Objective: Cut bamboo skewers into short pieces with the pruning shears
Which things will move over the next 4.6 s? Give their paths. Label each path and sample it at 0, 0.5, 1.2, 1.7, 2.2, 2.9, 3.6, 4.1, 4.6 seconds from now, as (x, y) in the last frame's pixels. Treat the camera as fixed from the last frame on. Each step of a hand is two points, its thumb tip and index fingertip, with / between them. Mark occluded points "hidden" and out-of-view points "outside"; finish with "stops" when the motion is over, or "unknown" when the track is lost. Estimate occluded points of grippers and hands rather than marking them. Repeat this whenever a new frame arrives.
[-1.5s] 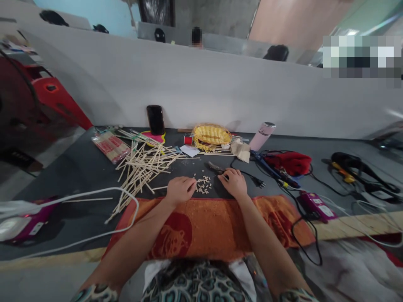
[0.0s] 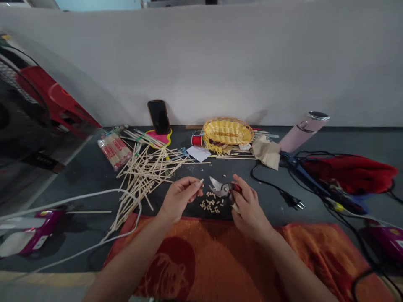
bamboo skewer: (183, 195) (187, 199) stops
left hand: (200, 182)/(202, 187) (205, 189)/(208, 192) (207, 195)/(209, 196) (208, 196)/(209, 199) (211, 200)/(211, 201) (210, 197)/(207, 205) (208, 196)/(210, 199) (211, 200)/(208, 208) (211, 198)/(209, 200)
right hand: (237, 206)/(227, 194) (234, 208)/(224, 197) (232, 205)/(223, 196) (233, 205)/(225, 199) (233, 208)/(227, 183) stops

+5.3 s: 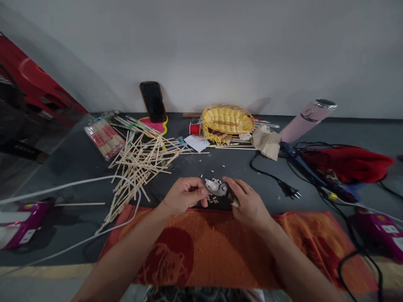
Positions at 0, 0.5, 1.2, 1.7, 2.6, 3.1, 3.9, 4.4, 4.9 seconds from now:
left hand: (211, 189)/(205, 198) (207, 182)/(208, 183) (211, 185)/(211, 191) (210, 187)/(211, 195) (212, 190)/(212, 191) (210, 188)/(207, 196) (209, 189)/(209, 193) (211, 196)/(209, 199) (209, 197)/(207, 204)
right hand: (233, 198)/(223, 179) (236, 197)/(230, 192) (231, 194)/(226, 188) (229, 195)/(225, 190) (231, 197)/(227, 193) (232, 198)/(226, 193) (232, 196)/(228, 192) (231, 200)/(225, 195) (231, 200)/(225, 194)

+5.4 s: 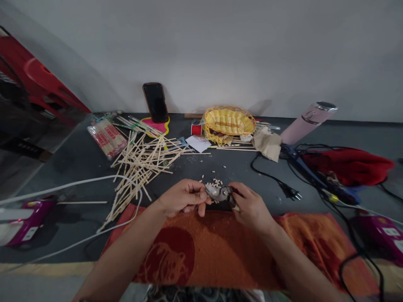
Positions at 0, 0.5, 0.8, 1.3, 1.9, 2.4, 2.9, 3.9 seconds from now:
pruning shears with red and cream handles: (229, 195) (244, 177) (247, 179) stops
bamboo skewer: (187, 195) (184, 185) (184, 191) (188, 197) (184, 194) (182, 193) (187, 197) (191, 196)
left hand: (210, 194)/(209, 203) (201, 183)/(203, 188) (209, 193)/(209, 196) (206, 204)/(210, 209) (205, 196)/(208, 197) (203, 194)/(212, 191) (208, 199)/(209, 201) (210, 201)/(212, 205)
right hand: (235, 202)/(228, 199) (239, 184)/(242, 183) (241, 181)/(243, 177) (220, 205)/(219, 221) (221, 205)/(218, 212) (229, 193)/(222, 189) (227, 195)/(221, 191) (220, 205)/(219, 208)

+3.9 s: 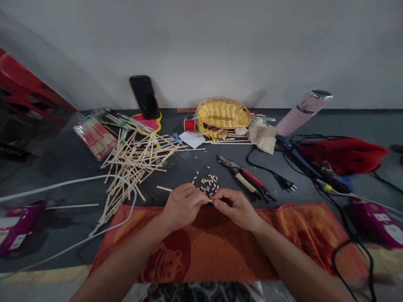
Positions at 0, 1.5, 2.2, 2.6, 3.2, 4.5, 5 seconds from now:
bamboo skewer: (184, 194) (173, 185) (179, 193) (186, 197) stops
left hand: (203, 198)/(206, 202) (188, 184)/(199, 177) (200, 190)/(204, 186) (207, 198)/(209, 199) (200, 197)/(207, 198) (200, 198)/(210, 200) (201, 200)/(210, 201)
right hand: (214, 201)/(213, 205) (219, 190)/(211, 189) (216, 193)/(211, 193) (211, 198)/(210, 201) (212, 198)/(211, 203) (211, 202)/(208, 205) (212, 203)/(211, 206)

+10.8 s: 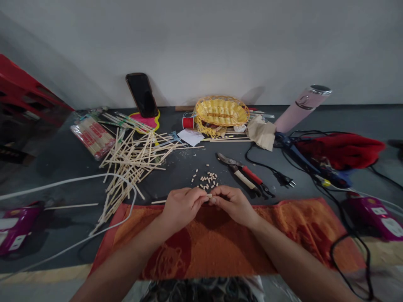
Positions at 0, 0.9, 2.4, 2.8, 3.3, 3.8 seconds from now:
pruning shears with red and cream handles: (242, 172) (242, 172) (239, 170) (241, 169) (238, 171) (215, 184)
bamboo skewer: (181, 199) (180, 198) (171, 193) stops
left hand: (204, 196)/(204, 197) (203, 197)/(205, 197) (194, 187)/(196, 186) (193, 184)/(194, 185) stops
right hand: (210, 198)/(210, 201) (210, 198)/(209, 200) (237, 175)/(237, 173) (240, 174)/(243, 178) (235, 186)/(230, 176) (227, 199)/(214, 186)

